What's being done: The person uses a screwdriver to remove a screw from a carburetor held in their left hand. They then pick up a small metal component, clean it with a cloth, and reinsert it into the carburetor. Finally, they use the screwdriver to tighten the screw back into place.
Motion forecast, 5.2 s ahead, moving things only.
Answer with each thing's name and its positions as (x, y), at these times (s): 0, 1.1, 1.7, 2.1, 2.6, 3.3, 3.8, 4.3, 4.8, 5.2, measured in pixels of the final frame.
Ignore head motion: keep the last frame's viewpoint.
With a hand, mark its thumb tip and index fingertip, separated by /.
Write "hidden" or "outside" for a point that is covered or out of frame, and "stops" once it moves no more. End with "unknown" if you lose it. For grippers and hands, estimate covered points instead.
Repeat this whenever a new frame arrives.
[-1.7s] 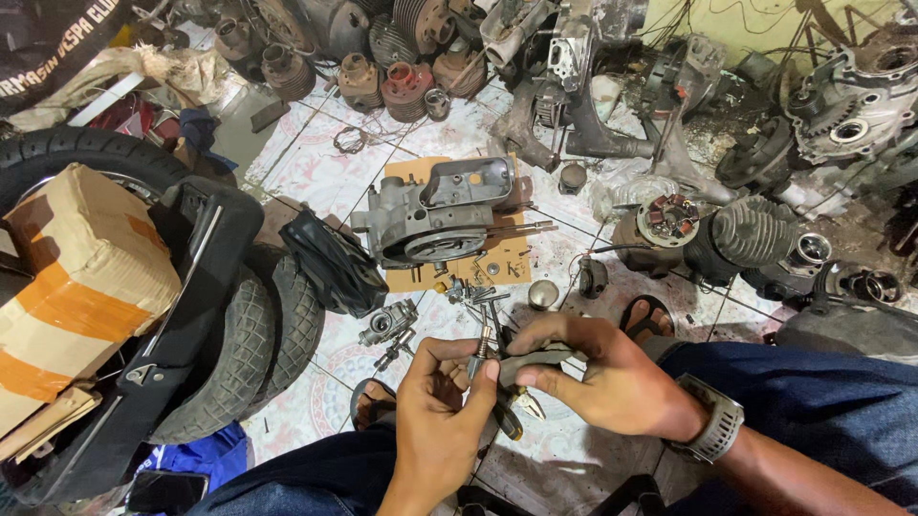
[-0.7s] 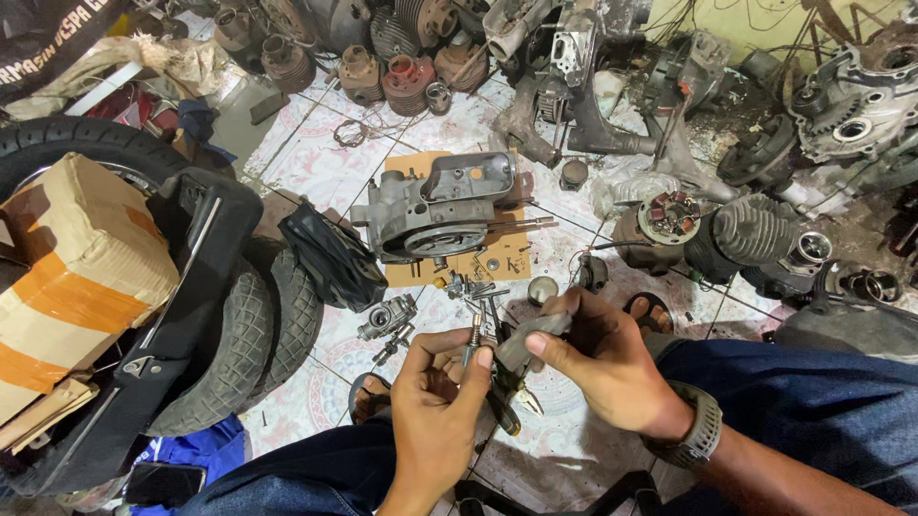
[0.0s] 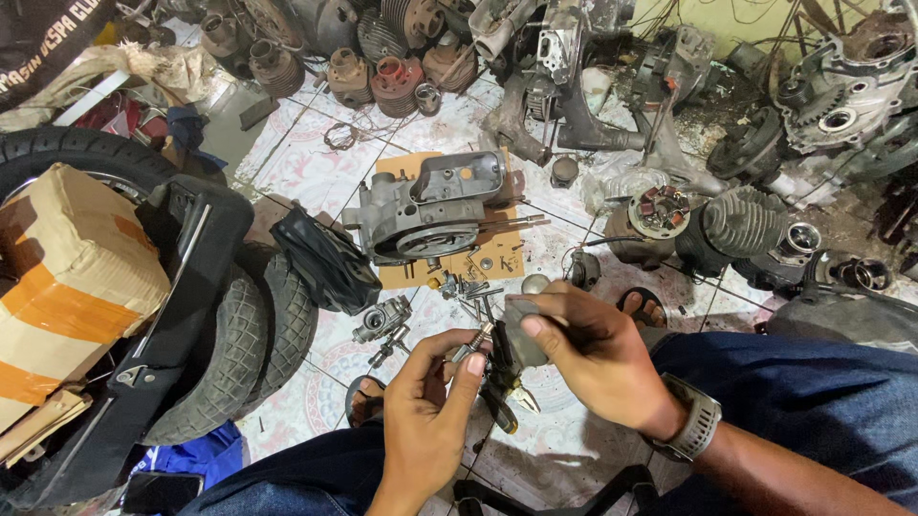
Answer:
small metal shaft component: (472, 345) (476, 364) (480, 358) (481, 356) (480, 351) (478, 356) (478, 366) (482, 367) (493, 372) (490, 368)
grey piece of abrasive cloth: (522, 330) (515, 360) (518, 339) (519, 328) (524, 326) (523, 348) (505, 358) (516, 369) (529, 389) (519, 373)
left hand: (479, 361)/(478, 339) (478, 371)/(488, 358) (477, 370)/(485, 355) (477, 370)/(485, 355) (475, 365)/(485, 353) (474, 365)/(484, 351) (481, 373)/(488, 352) (486, 378)/(492, 351) (490, 380)/(495, 347) (482, 378)/(490, 347)
right hand: (529, 325)/(514, 307) (508, 370)/(502, 356) (515, 361)/(496, 336) (525, 333)/(504, 327) (523, 321)/(520, 327) (520, 357)/(508, 350) (508, 372)/(502, 361) (517, 383)/(506, 362) stops

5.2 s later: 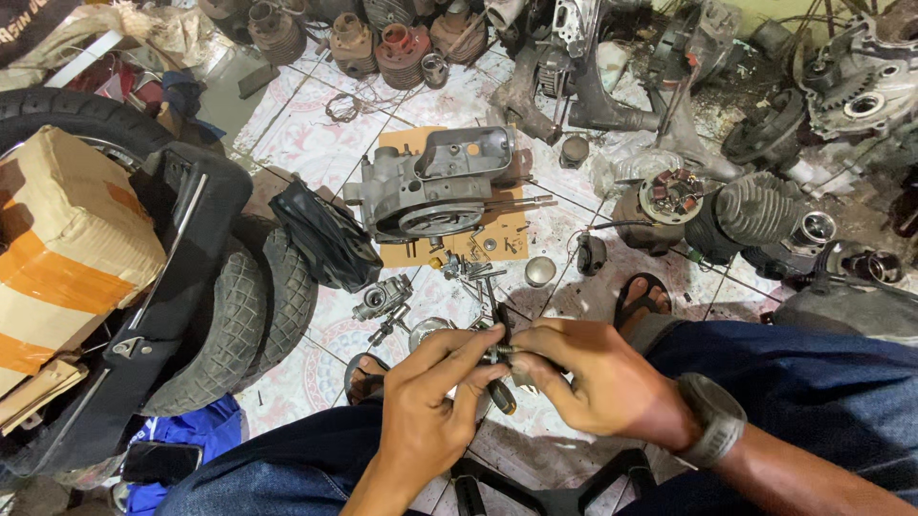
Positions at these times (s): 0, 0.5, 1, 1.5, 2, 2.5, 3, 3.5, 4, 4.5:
small metal shaft component: (499, 351) (492, 339) (500, 368) (496, 348) (495, 364) (496, 378) (493, 368) (495, 350) (489, 367) (493, 371)
grey piece of abrasive cloth: (528, 357) (524, 368) (536, 402) (515, 358) (527, 391) (530, 414) (516, 389) (525, 361) (539, 404) (544, 408)
left hand: (490, 361)/(499, 330) (500, 360)/(491, 360) (501, 379)/(487, 383) (500, 355)/(489, 363) (497, 373)/(487, 379) (499, 387)/(474, 395) (499, 378)/(481, 387) (498, 367)/(492, 367) (500, 381)/(474, 390) (503, 384)/(480, 396)
right hand: (521, 364)/(513, 350) (522, 355)/(513, 333) (519, 382)/(505, 376) (520, 376)/(514, 358) (516, 379)/(495, 357) (517, 391)/(531, 415) (515, 391)/(526, 397) (528, 369)/(522, 348) (522, 376)/(541, 406) (525, 380)/(550, 416)

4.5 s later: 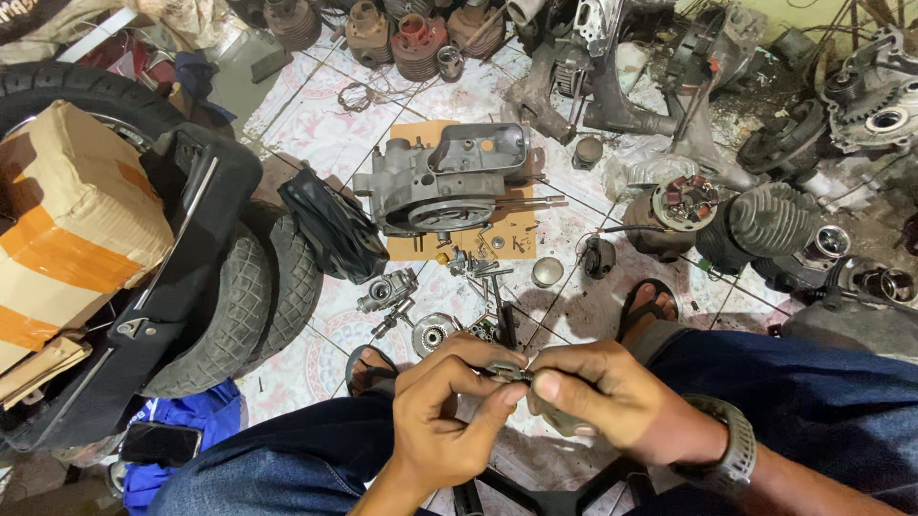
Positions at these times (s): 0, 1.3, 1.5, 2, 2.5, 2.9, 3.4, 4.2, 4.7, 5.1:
small metal shaft component: (509, 373) (505, 370) (505, 362) (503, 369) (511, 382) (505, 363) (496, 352) (503, 364) (493, 346) (503, 347)
grey piece of abrasive cloth: (556, 411) (554, 414) (530, 371) (531, 380) (552, 416) (555, 388) (552, 352) (537, 391) (520, 360) (530, 355)
left hand: (519, 386)/(494, 398) (516, 385)/(485, 391) (514, 374)/(492, 392) (515, 387)/(485, 395) (521, 397)/(497, 405) (512, 376)/(484, 392) (482, 361)/(464, 377) (512, 376)/(488, 392) (504, 352)/(487, 378) (515, 360)/(492, 386)
right hand: (538, 383)/(561, 420) (534, 385)/(544, 415) (538, 384)/(535, 362) (535, 389)/(522, 368) (540, 395)/(537, 416) (546, 368)/(584, 398) (539, 371)/(536, 331) (534, 386)/(517, 374) (519, 368)/(514, 335) (528, 360)/(531, 349)

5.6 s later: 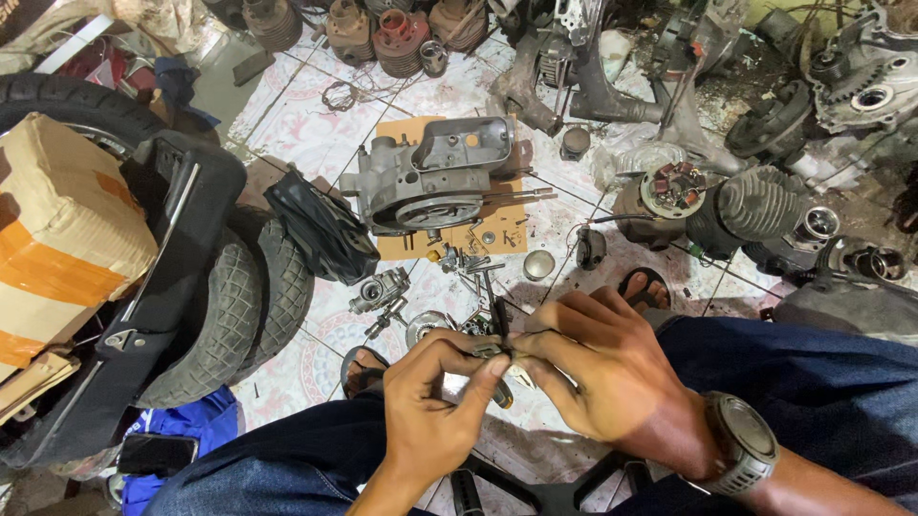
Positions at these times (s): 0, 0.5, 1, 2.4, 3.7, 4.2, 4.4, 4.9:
left hand: (501, 358)/(480, 382) (478, 344)/(464, 366) (463, 338)/(455, 362) (475, 347)/(464, 371) (476, 344)/(463, 374) (476, 346)/(462, 369) (478, 346)/(466, 371) (487, 358)/(473, 375)
right hand: (520, 360)/(517, 346) (527, 352)/(521, 337) (535, 349)/(526, 322) (529, 354)/(521, 292) (526, 345)/(511, 329) (525, 345)/(520, 328) (524, 350)/(519, 346) (512, 367)/(509, 343)

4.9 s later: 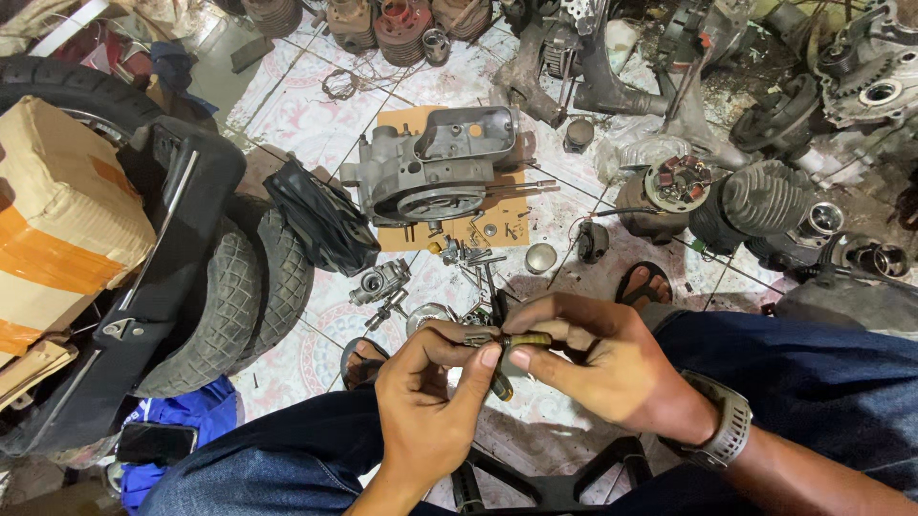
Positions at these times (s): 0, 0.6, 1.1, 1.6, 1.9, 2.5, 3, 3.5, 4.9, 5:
small metal shaft component: (483, 340) (489, 344) (488, 352) (497, 379) (504, 386) (497, 361) (498, 354) (496, 347) (492, 351) (496, 355)
grey piece of abrasive cloth: (529, 341) (523, 378) (526, 394) (548, 405) (545, 419) (538, 410) (535, 405) (527, 393) (520, 391) (523, 398)
left hand: (492, 350)/(478, 367) (495, 356)/(472, 373) (499, 364)/(476, 379) (510, 395)/(480, 399) (508, 403)/(490, 402) (508, 377)/(480, 393) (502, 366)/(474, 387) (504, 359)/(482, 381) (497, 365)/(479, 386) (502, 368)/(478, 382)
right hand: (516, 359)/(514, 335) (519, 366)/(505, 348) (519, 380)/(510, 359) (530, 399)/(519, 403) (528, 409)/(513, 418) (518, 389)/(522, 400) (518, 381)/(504, 381) (523, 374)/(511, 356) (528, 377)/(522, 360) (525, 380)/(511, 369)

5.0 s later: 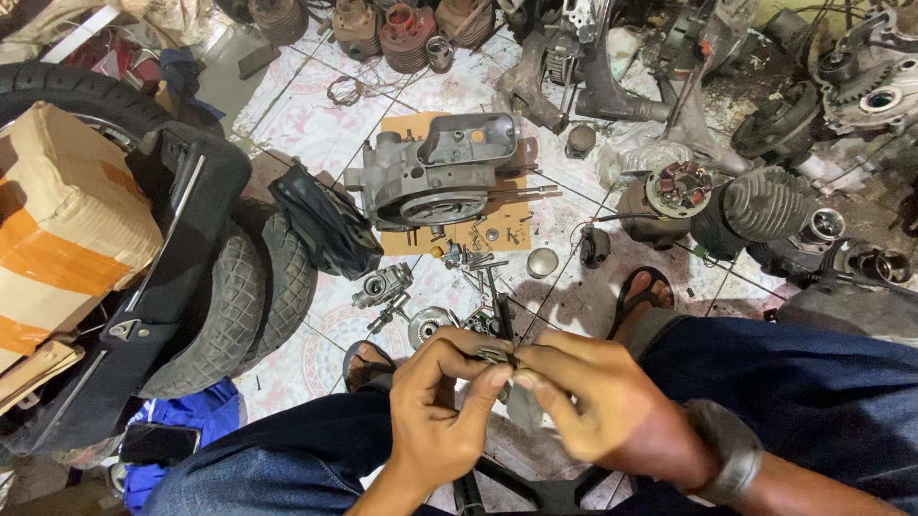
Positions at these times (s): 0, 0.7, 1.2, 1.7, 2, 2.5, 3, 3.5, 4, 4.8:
grey piece of abrasive cloth: (524, 398) (529, 396) (525, 376) (521, 377) (538, 400) (524, 383) (520, 380) (532, 404) (550, 407) (544, 407)
right hand: (525, 381)/(511, 370) (524, 376)/(512, 361) (537, 364)/(525, 342) (528, 364)/(521, 343) (523, 377)/(507, 364) (529, 371)/(520, 346) (528, 368)/(523, 351) (521, 378)/(509, 372) (529, 380)/(535, 405) (527, 379)/(512, 372)

